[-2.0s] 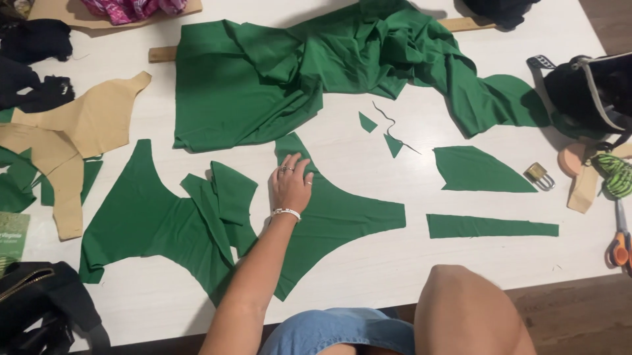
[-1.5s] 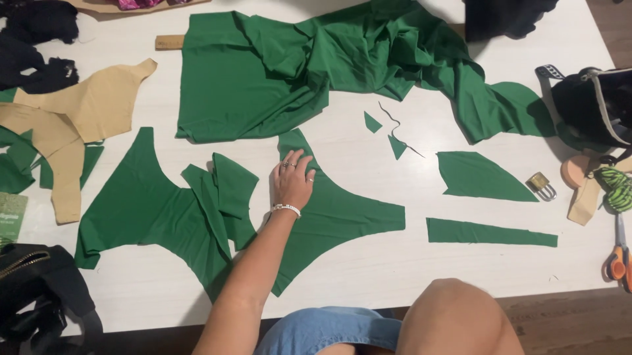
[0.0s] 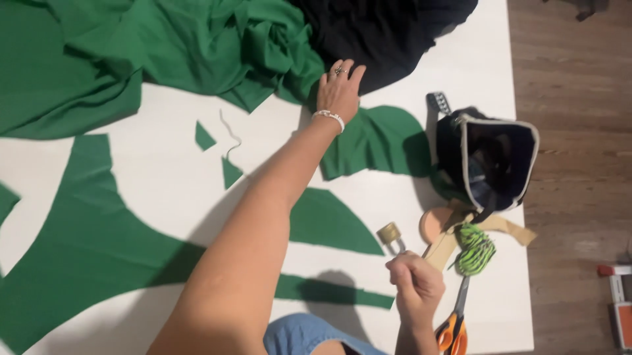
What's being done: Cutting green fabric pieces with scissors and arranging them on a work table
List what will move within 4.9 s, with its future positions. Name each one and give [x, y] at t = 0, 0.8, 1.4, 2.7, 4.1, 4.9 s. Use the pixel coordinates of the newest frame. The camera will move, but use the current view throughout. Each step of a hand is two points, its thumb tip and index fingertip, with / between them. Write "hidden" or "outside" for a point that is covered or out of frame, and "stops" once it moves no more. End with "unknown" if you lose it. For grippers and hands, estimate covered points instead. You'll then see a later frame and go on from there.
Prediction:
black garment: [385, 37] [326, 151] [319, 232] [333, 221] [341, 226] [345, 258]
left hand: [353, 93]/[361, 72] [278, 121]/[284, 130] [256, 169]/[250, 186] [336, 208]/[339, 180] [333, 203]/[338, 180] [292, 280]/[319, 266]
right hand: [398, 260]/[392, 276] [393, 150]/[391, 149] [396, 200]/[401, 196] [307, 352]/[307, 349] outside [313, 307]/[317, 296]

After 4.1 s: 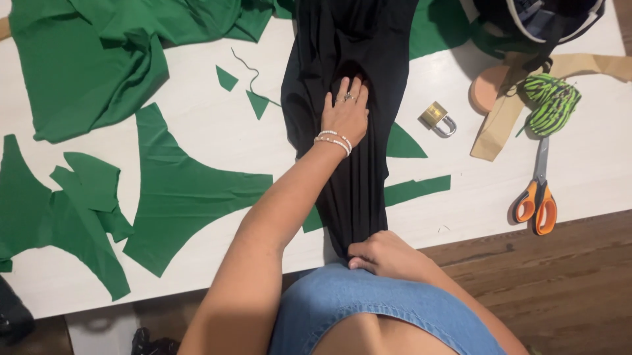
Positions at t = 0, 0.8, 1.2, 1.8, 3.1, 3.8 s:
black garment: [348, 99] [347, 102] [346, 117] [344, 86] [345, 67] [342, 98]
left hand: [365, 110]/[365, 85] [336, 186]/[356, 165] [274, 169]/[293, 160] [251, 174]/[265, 151] [268, 183]/[279, 164] [258, 203]/[261, 185]
right hand: [347, 265]/[361, 265] [362, 205]/[364, 195] [404, 192]/[401, 181] [452, 162]/[452, 147] [416, 169]/[404, 149] [434, 189]/[423, 169]

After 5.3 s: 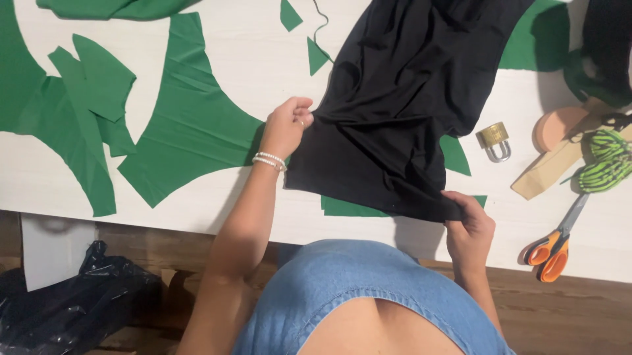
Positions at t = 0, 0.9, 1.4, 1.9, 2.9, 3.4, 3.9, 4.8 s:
black garment: [400, 104] [400, 90] outside hidden hidden hidden hidden hidden
green bikini bottom panel: [190, 123] [190, 123] [190, 123] [190, 123] [190, 123] [190, 123] [190, 123] [174, 140]
curved triangular green piece: [454, 156] [454, 156] [454, 156] [454, 156] [406, 145] [420, 98] stops
small green scrap with thin tail: [316, 56] [316, 56] [316, 56] [316, 56] [308, 59] [327, 36] stops
left hand: [310, 114]/[310, 102] [290, 186]/[290, 179] outside unknown
right hand: [449, 210]/[444, 192] [457, 220]/[454, 201] [517, 73]/[492, 56] outside [415, 170]/[401, 169] [411, 205]/[392, 191] [404, 181]/[391, 165] [324, 209]/[325, 199]

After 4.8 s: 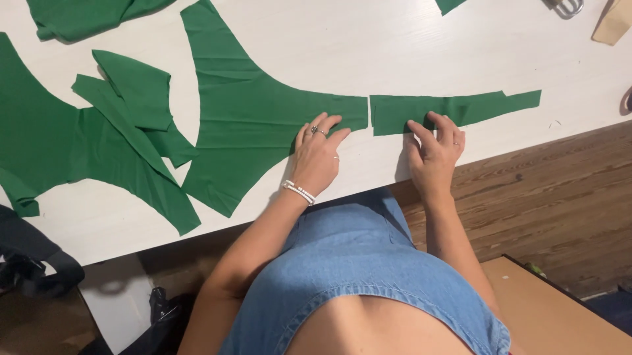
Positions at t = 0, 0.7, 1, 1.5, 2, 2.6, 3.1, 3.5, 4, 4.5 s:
green bikini bottom panel: [242, 118] [252, 119] [252, 119] [252, 119] [257, 125] [316, 112] [316, 112] [316, 112] [306, 116] [263, 125]
long tapered green strip: [449, 110] [447, 114] [475, 164] [433, 108] [447, 97] [529, 100] [404, 113] [342, 59] stops
left hand: [333, 151]/[346, 132] [406, 126]/[405, 113] [474, 166]/[488, 141] [387, 102]/[387, 96] [392, 120]/[384, 101] [498, 132]/[518, 83] [355, 185]/[344, 154] [243, 184]/[233, 171] [290, 211]/[288, 193] [269, 193]/[265, 171]
right hand: [408, 137]/[409, 124] [525, 113]/[533, 113] [534, 166]/[549, 164] [513, 106]/[516, 83] [545, 91]/[548, 84] [601, 123]/[604, 112] [481, 50]/[476, 40] [388, 72]/[374, 59] [397, 104]/[410, 105] [260, 82]/[255, 40]

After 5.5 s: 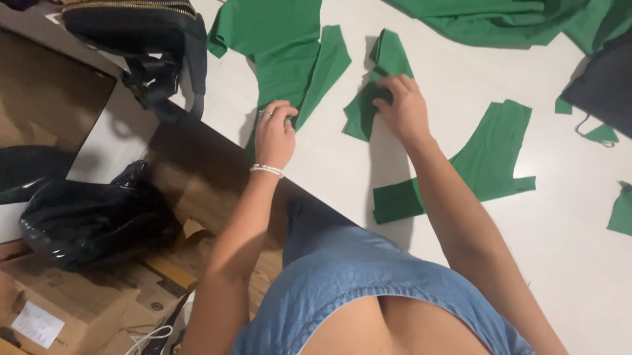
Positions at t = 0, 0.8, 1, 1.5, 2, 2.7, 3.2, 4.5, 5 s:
folded green bikini panel: [380, 84] [391, 73] [394, 69] [427, 61] [439, 109] [476, 151] [499, 158] stops
small green gusset piece: hidden hidden hidden [384, 66] [387, 67] [390, 67] [517, 83] hidden hidden
left hand: [291, 121]/[297, 112] [360, 110]/[355, 107] [366, 101]/[362, 104] [356, 122]/[364, 114] [374, 90]/[364, 71] [378, 111]/[373, 109] [517, 88]/[508, 75] [463, 187]/[476, 175] outside
right hand: [377, 97]/[381, 78] [410, 83]/[416, 69] [409, 108]/[393, 99] [485, 45]/[498, 39] [494, 148]/[497, 136] [515, 210]/[536, 206] [515, 204]/[517, 196] unknown

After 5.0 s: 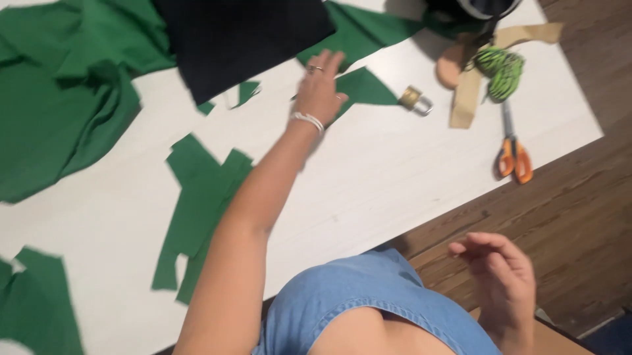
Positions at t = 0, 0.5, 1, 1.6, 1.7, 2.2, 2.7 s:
black garment: [242, 41] [242, 41] [242, 41] outside hidden hidden hidden
large green fabric sheet: [74, 84] [109, 106] [87, 111] [87, 111] [120, 64] [190, 38] [146, 68]
curved triangular green piece: [360, 89] [322, 194] [303, 203] stops
left hand: [342, 99]/[338, 61] [307, 171]/[318, 168] [244, 119]/[242, 109] outside outside [184, 38]/[202, 32] [112, 53]/[125, 57]
right hand: [488, 259]/[474, 241] [488, 181]/[478, 172] [346, 133]/[343, 108] [348, 130]/[345, 103] [353, 127]/[351, 114] [396, 18]/[411, 1] outside

